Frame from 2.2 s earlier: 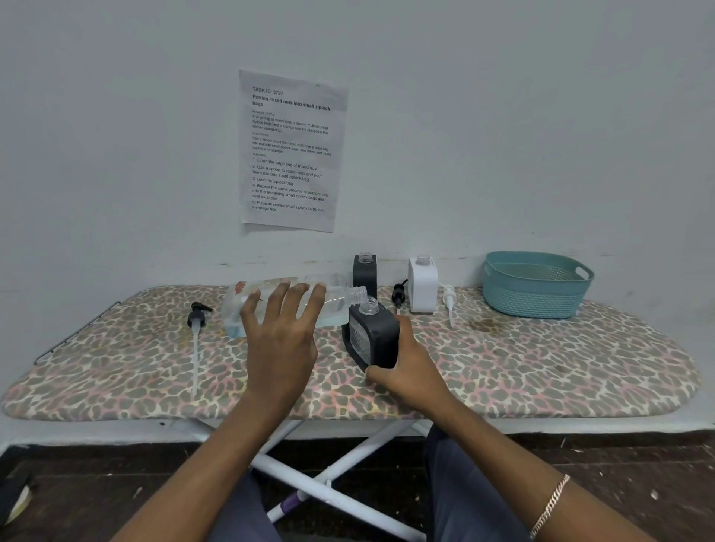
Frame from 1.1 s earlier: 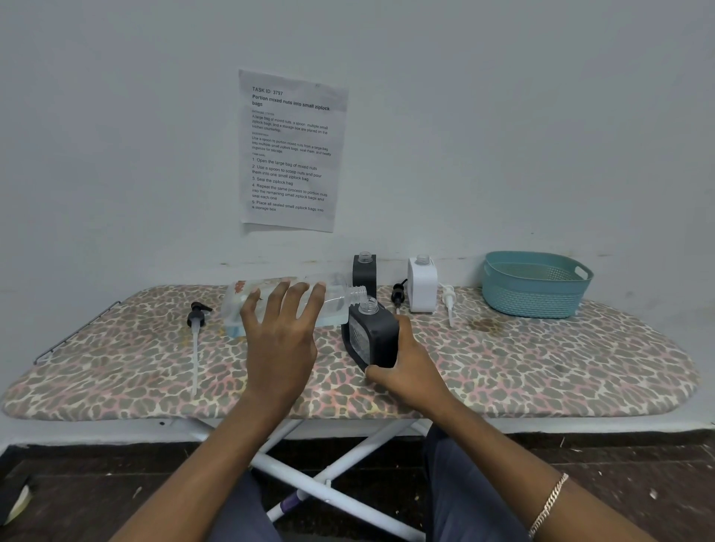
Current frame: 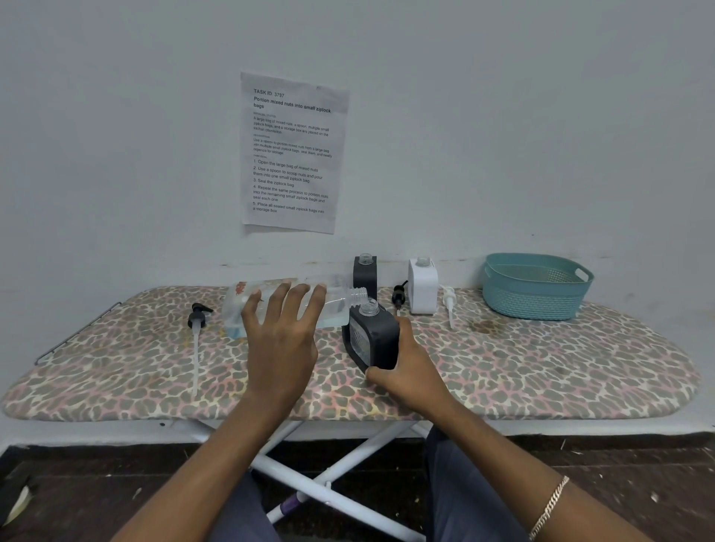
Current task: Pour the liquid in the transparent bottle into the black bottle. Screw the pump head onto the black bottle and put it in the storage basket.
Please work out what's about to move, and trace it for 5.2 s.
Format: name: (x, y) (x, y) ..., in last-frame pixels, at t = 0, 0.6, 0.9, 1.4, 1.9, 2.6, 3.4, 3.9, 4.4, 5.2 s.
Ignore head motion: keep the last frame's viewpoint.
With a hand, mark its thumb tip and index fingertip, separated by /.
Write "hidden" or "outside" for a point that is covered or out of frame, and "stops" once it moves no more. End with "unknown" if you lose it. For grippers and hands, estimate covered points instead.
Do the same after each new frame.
transparent plastic bottle: (292, 307) (292, 307) (291, 307) (292, 307) (292, 307) (292, 307) (289, 308) (279, 300) (264, 308) (263, 308)
black square bottle: (372, 336) (372, 336) (372, 336) (372, 336) (372, 336) (372, 335) (367, 333) (361, 331) (347, 329) (345, 328)
left hand: (288, 333)/(309, 289) (288, 333)/(309, 289) (287, 333)/(309, 289) (287, 333)/(309, 289) (288, 333)/(310, 290) (288, 333)/(310, 289) (294, 332)/(306, 284) (293, 307)/(261, 280) (281, 313)/(247, 297) (307, 293)/(243, 250)
right hand: (369, 373)/(382, 324) (369, 372)/(382, 323) (370, 372)/(382, 324) (369, 372)/(382, 323) (369, 371)/(381, 325) (369, 371)/(382, 323) (360, 364)/(379, 318) (354, 363)/(372, 315) (334, 359)/(354, 319) (351, 229)/(363, 237)

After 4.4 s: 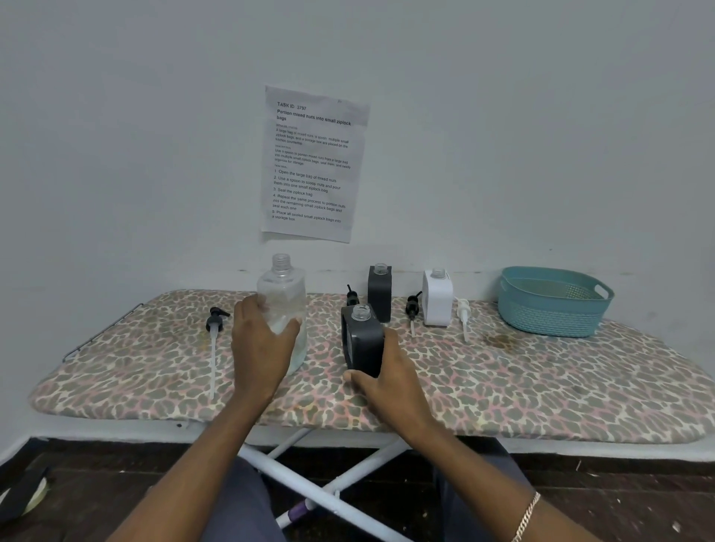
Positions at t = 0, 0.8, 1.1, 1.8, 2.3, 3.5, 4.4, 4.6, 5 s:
black square bottle: (362, 340) (360, 338) (360, 338) (362, 334) (361, 337) (371, 351) stops
black pump head: (352, 297) (352, 297) (352, 297) (349, 299) (333, 246) (370, 298) (369, 307) stops
left hand: (298, 320)/(265, 304) (325, 303)/(264, 260) (380, 330)/(331, 303) (388, 348)/(353, 329) (373, 360)/(350, 341) (363, 360)/(359, 332) stops
right hand: (348, 369)/(369, 329) (369, 241)/(380, 249) (337, 263)/(349, 258) (343, 299)/(345, 292) (331, 250)/(345, 251) (377, 303)/(377, 289) (364, 322)/(377, 307) (380, 317)/(371, 297) (361, 322)/(373, 308)

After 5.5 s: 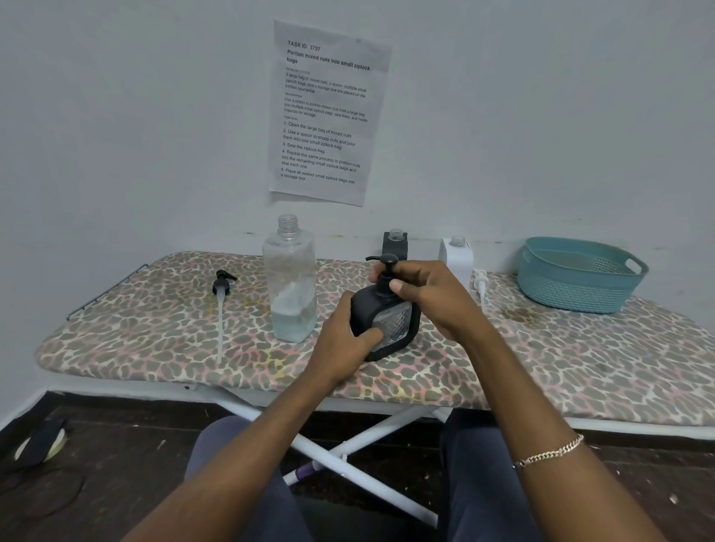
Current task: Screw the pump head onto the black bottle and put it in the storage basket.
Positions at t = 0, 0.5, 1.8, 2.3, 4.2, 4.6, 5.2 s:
black square bottle: (385, 321) (384, 321) (385, 321) (382, 322) hidden (388, 314) (456, 253)
black pump head: (387, 274) (388, 273) (387, 273) (388, 273) hidden (399, 268) (467, 204)

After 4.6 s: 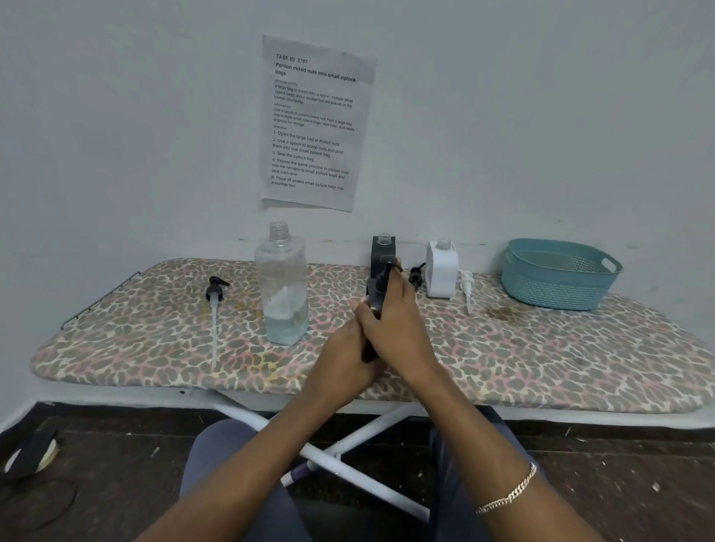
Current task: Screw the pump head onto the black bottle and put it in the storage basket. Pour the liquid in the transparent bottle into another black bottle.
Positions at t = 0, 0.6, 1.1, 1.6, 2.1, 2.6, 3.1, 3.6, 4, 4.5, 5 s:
black square bottle: (377, 315) (438, 257) (567, 179) (591, 236) (589, 260) stops
black pump head: (387, 272) (448, 211) (585, 131) (603, 201) (599, 231) (594, 239) stops
left hand: (383, 355)/(380, 328) (447, 290)/(421, 247) (568, 210)/(557, 183) (587, 257)/(576, 230) (589, 272)/(576, 251) (583, 272)/(569, 255) (575, 260)/(564, 250) (496, 240)/(489, 225) (413, 247)/(405, 233) (338, 275)/(335, 260) (295, 279)/(275, 276)
right hand: (357, 299)/(390, 264) (427, 244)/(444, 244) (561, 160)/(580, 167) (586, 225)/(603, 230) (583, 254)/(602, 260) (580, 270)/(598, 262) (573, 261)/(594, 259) (515, 222)/(539, 206) (423, 224)/(439, 208) (363, 260)/(401, 246) (366, 272)/(385, 268)

